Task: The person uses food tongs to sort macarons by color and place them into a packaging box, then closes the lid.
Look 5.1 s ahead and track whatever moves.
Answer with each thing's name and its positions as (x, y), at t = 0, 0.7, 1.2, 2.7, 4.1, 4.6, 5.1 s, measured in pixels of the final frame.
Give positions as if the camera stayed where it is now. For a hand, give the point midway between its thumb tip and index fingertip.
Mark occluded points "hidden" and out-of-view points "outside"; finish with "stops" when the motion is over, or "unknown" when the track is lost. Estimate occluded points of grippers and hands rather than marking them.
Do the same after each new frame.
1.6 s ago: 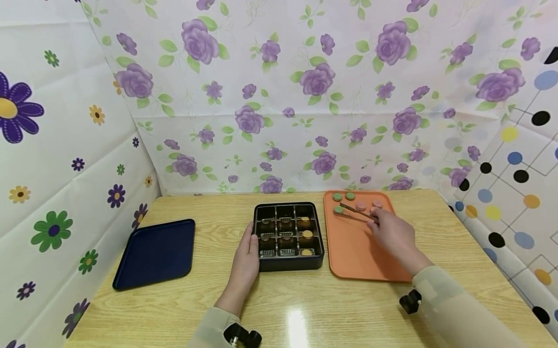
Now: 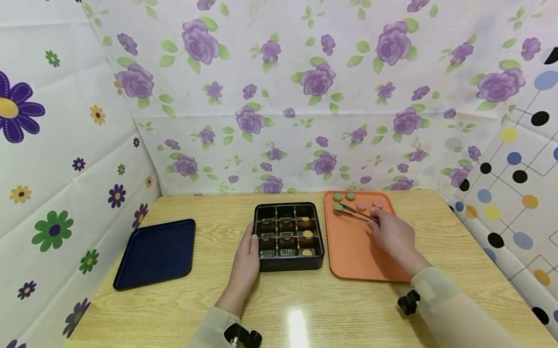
metal food tongs: (359, 214) (352, 210) (337, 212) (313, 241) (335, 224) (359, 216) (367, 207)
green macaron: (338, 207) (330, 203) (312, 204) (287, 238) (287, 253) stops
right hand: (363, 217) (356, 215) (342, 218) (321, 243) (342, 228) (363, 219) (372, 213)

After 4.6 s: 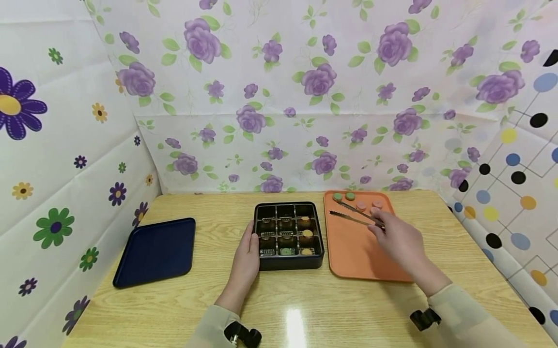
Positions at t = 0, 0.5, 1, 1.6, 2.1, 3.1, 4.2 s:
metal food tongs: (358, 216) (367, 207) (370, 203) (370, 201) (369, 200) (369, 201) (363, 201)
right hand: (363, 219) (372, 213) (375, 211) (374, 208) (371, 208) stops

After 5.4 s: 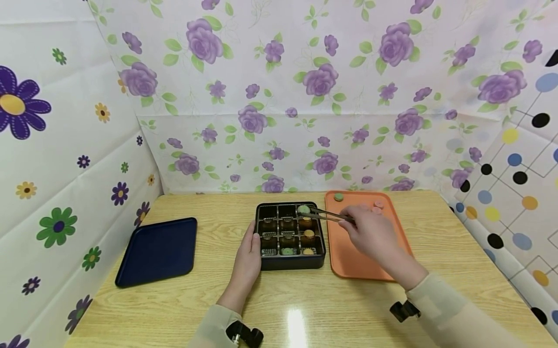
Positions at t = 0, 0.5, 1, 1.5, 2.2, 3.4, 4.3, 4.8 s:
metal food tongs: (330, 216) (315, 224) (311, 228) (311, 228) (316, 221) (356, 202) stops
green macaron: (303, 209) (291, 219) (288, 225) (288, 225) (288, 235) stops
right hand: (334, 220) (322, 227) (318, 231) (317, 231) (323, 224) (363, 208) stops

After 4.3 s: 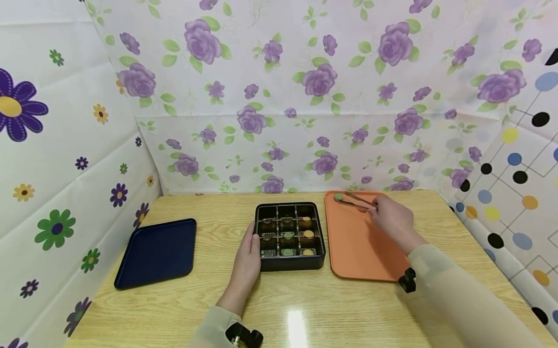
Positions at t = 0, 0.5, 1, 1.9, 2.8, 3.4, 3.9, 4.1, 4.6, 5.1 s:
metal food tongs: (358, 202) (356, 201) (356, 201) (354, 202) (351, 198) (336, 199) (324, 204) (319, 207) (311, 210) (308, 212)
green macaron: (338, 197) (338, 197) (339, 197) (339, 197) (334, 191) (316, 192) (303, 198) (299, 201) (290, 206) (287, 210)
right hand: (365, 209) (361, 208) (359, 209) (358, 209) (356, 207) (343, 206) (331, 210) (326, 212) (319, 215) (314, 214)

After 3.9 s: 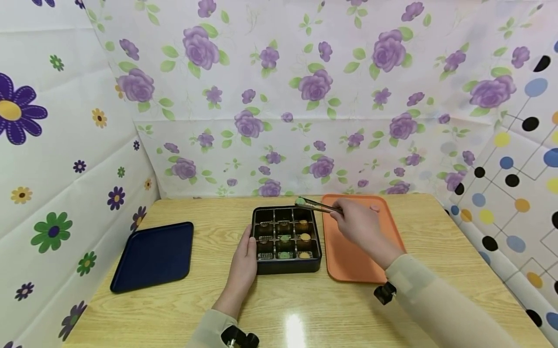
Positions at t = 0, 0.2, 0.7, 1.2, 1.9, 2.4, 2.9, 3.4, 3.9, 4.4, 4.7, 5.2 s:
metal food tongs: (321, 207) (315, 209) (307, 213) (305, 215) (309, 212) (324, 208) (342, 205) (361, 207) (370, 210) (380, 212) (387, 216) (395, 220)
green macaron: (300, 201) (295, 204) (287, 209) (284, 212) (285, 222) stops
right hand: (327, 213) (323, 215) (315, 218) (311, 217) (316, 217) (330, 214) (347, 212) (365, 215) (375, 217) (384, 220) (391, 223) (401, 228)

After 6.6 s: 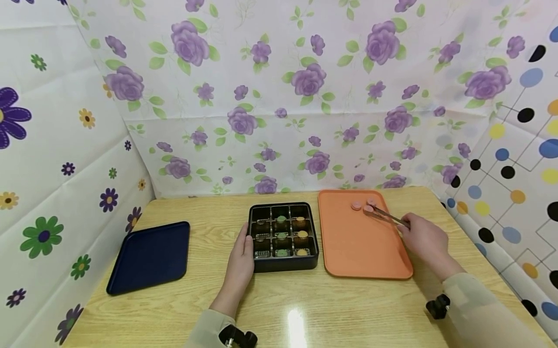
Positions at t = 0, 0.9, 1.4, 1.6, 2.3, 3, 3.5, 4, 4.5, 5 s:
metal food tongs: (389, 216) (389, 213) (382, 209) (376, 208) (344, 214) (313, 227) (298, 238) (290, 244) (289, 241) (313, 230)
pink macaron: (369, 208) (368, 205) (359, 200) (351, 199) (320, 205) (285, 221) (270, 233) (263, 244) (261, 254) (261, 254)
right hand: (393, 225) (394, 222) (386, 216) (379, 216) (350, 220) (319, 230) (305, 238) (299, 244) (300, 243) (319, 234)

